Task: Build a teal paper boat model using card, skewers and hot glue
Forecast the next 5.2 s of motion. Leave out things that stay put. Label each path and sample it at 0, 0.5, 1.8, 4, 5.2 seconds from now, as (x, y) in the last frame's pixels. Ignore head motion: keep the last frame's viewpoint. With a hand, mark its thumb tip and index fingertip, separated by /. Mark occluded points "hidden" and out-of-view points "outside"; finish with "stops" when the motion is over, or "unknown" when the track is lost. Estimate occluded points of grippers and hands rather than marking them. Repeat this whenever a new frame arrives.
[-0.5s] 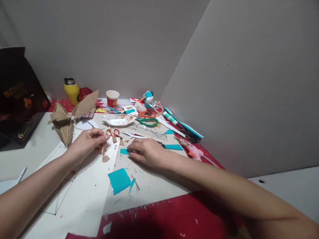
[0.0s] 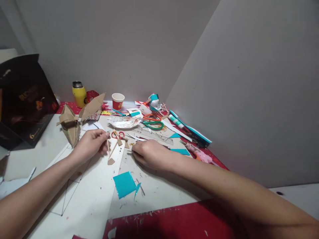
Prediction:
wooden skewer: (108, 145) (117, 151) (108, 137) (126, 143) (127, 144)
small teal card piece with white back: (132, 157) (135, 159) (130, 165) (134, 166) (141, 162)
pink hot glue gun: (200, 155) (200, 155) hidden (208, 133) (156, 150)
left hand: (113, 134)/(109, 144) (122, 140)/(118, 144) (118, 136)/(115, 140) (134, 165)/(131, 172) (145, 163)/(140, 168)
right hand: (136, 155)/(137, 160) (134, 159)/(140, 167) (127, 140)/(130, 148) (204, 143)/(206, 142) (143, 161)/(144, 163)

